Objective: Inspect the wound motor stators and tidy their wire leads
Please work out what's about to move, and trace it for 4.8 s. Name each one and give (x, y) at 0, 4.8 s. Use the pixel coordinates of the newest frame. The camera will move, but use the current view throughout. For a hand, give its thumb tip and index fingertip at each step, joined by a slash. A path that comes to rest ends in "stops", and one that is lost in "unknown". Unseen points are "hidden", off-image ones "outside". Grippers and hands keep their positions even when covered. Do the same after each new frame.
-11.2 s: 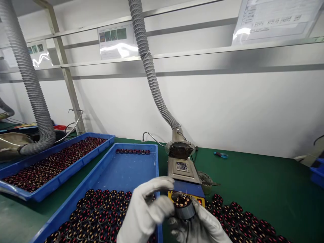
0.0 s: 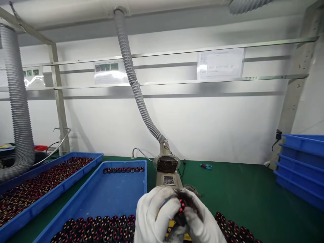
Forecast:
wound motor stator with red coils: (180, 209) (178, 241)
right hand: (185, 208)/(171, 196) (185, 231)/(186, 231)

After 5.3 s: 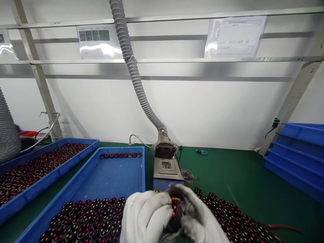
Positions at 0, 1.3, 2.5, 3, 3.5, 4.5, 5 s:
wound motor stator with red coils: (174, 212) (173, 200) (167, 207) stops
left hand: (171, 217)/(168, 208) (150, 202)/(155, 190) (159, 203)/(167, 208) (167, 209)/(168, 211) (151, 210)/(162, 207) (153, 191)/(153, 186) (152, 202)/(153, 183)
right hand: (183, 212)/(179, 189) (181, 200)/(168, 188) (173, 203)/(164, 193) (168, 199)/(166, 191) (168, 198)/(159, 191) unknown

